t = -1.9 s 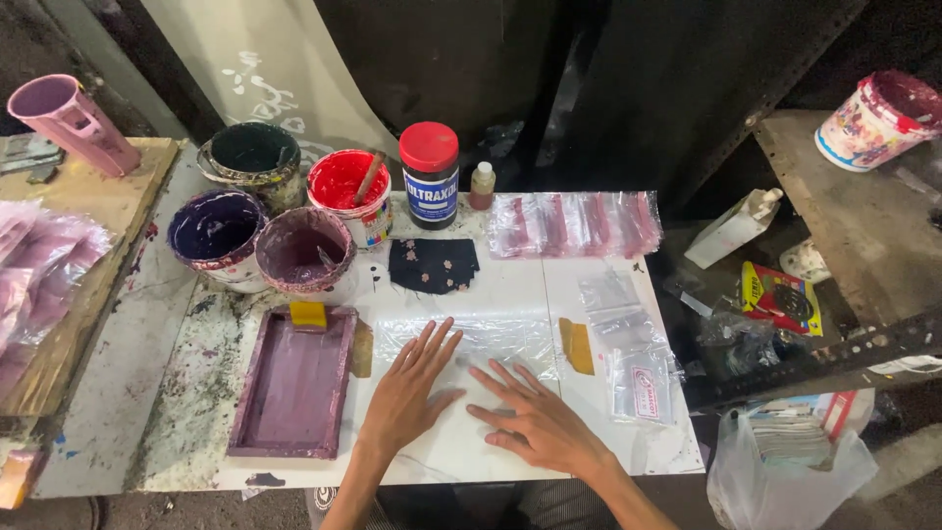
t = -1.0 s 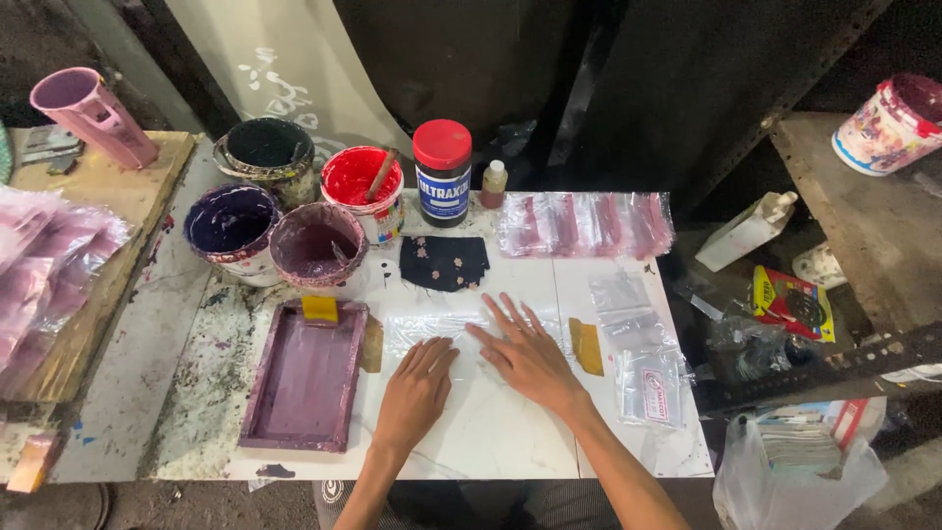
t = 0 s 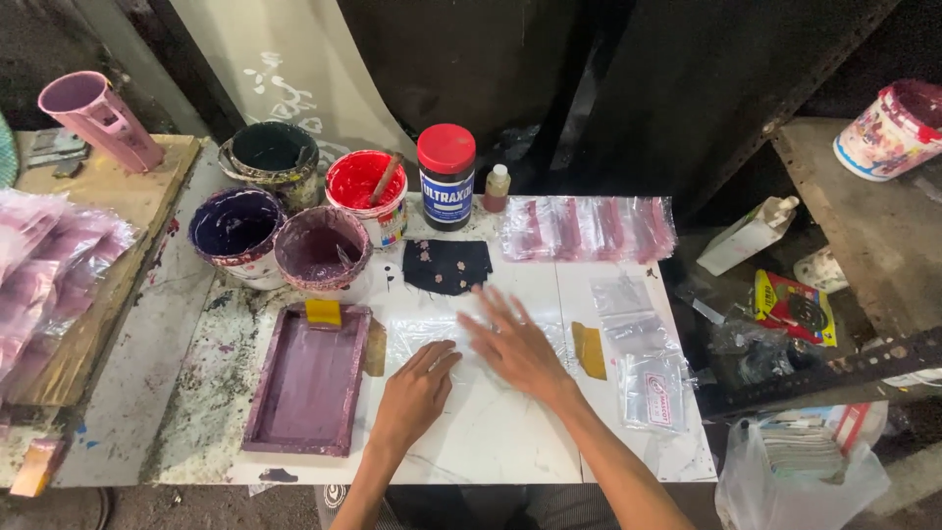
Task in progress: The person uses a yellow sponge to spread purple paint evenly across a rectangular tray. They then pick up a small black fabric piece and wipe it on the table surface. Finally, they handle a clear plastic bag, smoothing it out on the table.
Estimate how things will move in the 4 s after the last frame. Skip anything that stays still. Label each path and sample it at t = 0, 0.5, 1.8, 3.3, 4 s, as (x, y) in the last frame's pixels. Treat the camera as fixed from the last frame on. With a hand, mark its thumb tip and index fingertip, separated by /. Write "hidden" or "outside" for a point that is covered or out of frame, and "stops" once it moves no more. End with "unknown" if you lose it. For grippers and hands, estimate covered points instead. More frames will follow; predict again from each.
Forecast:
left hand: (445, 372)/(457, 354) (418, 357)/(422, 338) (406, 355)/(422, 331) (436, 346)/(437, 325) (413, 346)/(434, 332)
right hand: (469, 341)/(454, 312) (465, 359)/(450, 335) (443, 346)/(435, 330) (442, 367)/(438, 330) (442, 400)/(435, 355)

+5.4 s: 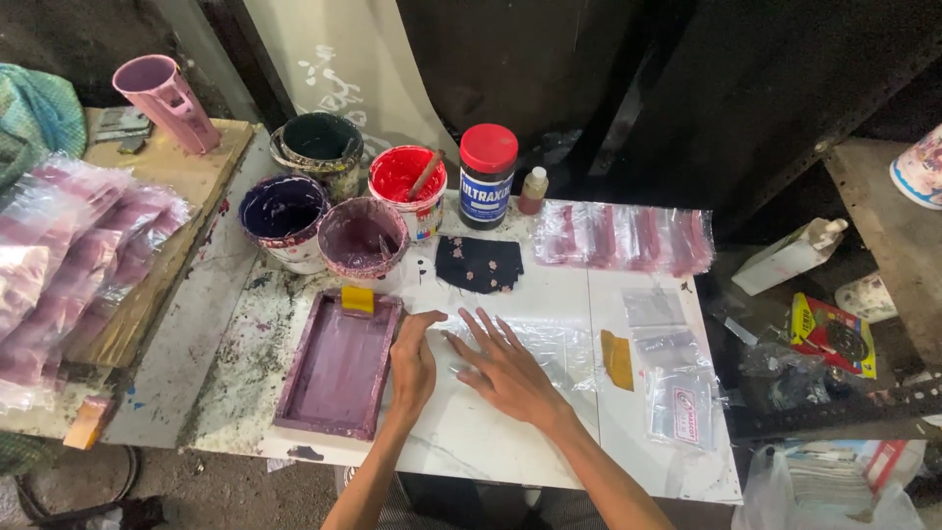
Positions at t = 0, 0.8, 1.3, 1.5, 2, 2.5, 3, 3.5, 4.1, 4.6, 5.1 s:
left hand: (417, 327)/(446, 320) (405, 333)/(423, 317) (410, 341)/(414, 319) (428, 339)/(447, 324) (414, 334)/(435, 323) (411, 341)/(433, 326) (441, 348)/(469, 338) (441, 348)/(471, 339) (450, 349)/(479, 334) stops
right hand: (453, 377)/(443, 342) (441, 359)/(440, 321) (465, 356)/(469, 318) (470, 392)/(459, 348) (452, 411)/(439, 364) (437, 419)/(421, 384) (487, 400)/(465, 359) (488, 412)/(465, 369) (506, 375)/(497, 334) (513, 369)/(504, 330) (517, 401)/(504, 350)

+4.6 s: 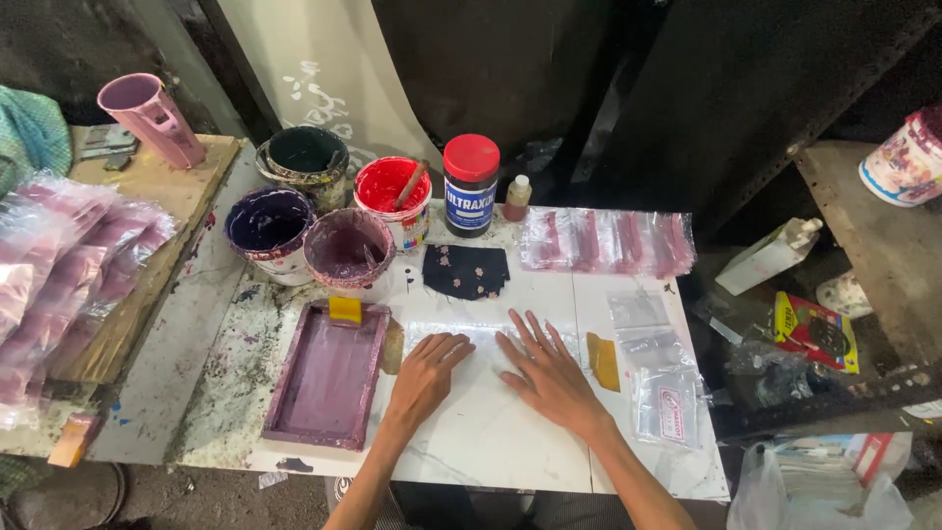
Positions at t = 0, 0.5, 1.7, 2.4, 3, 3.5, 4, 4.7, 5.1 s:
left hand: (446, 356)/(471, 350) (443, 358)/(472, 344) (426, 347)/(446, 332) (429, 353)/(452, 335) (434, 362)/(467, 343) (432, 363)/(467, 343) (439, 356)/(458, 351) (444, 359)/(470, 347) (448, 355)/(468, 349)
right hand: (501, 375)/(492, 336) (505, 407)/(491, 356) (472, 382)/(462, 333) (470, 399)/(459, 349) (502, 414)/(487, 367) (485, 421)/(474, 364) (468, 443)/(447, 389) (514, 416)/(496, 371) (505, 381)/(493, 345)

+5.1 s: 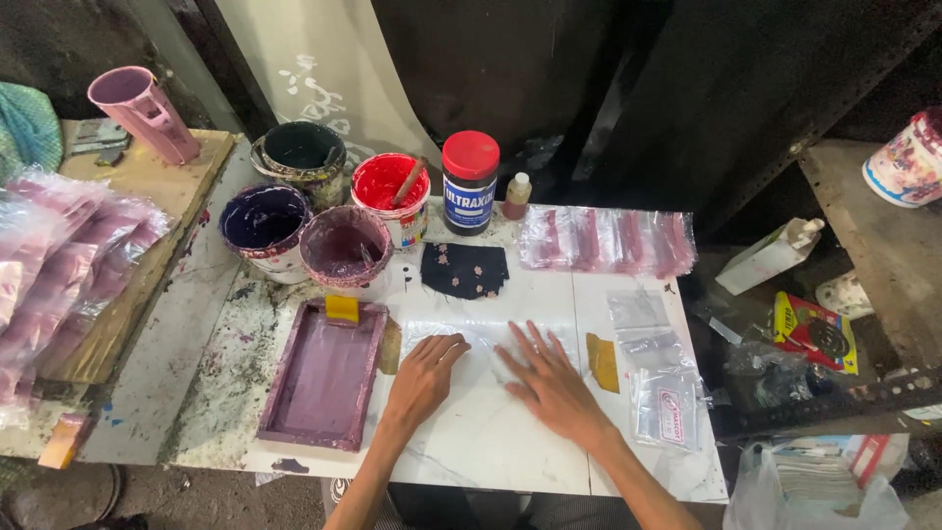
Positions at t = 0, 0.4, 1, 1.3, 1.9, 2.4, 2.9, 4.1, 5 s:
clear plastic bag stack: (490, 353) (490, 352) (494, 352) (500, 348) (505, 339) (510, 343) (515, 345) (517, 355) (518, 355)
left hand: (446, 355)/(466, 350) (452, 361)/(469, 345) (452, 342)/(471, 324) (457, 339)/(477, 318) (453, 337)/(473, 313) (453, 337)/(475, 313) (453, 337)/(473, 313) (516, 368)/(526, 339) (568, 381)/(584, 354)
right hand: (503, 383)/(492, 345) (525, 368)/(517, 329) (535, 358)/(551, 353) (541, 353)/(557, 342) (557, 341)/(561, 320) (560, 339)/(563, 322) (572, 336)/(571, 321) (561, 367)/(557, 332) (597, 347)/(589, 329)

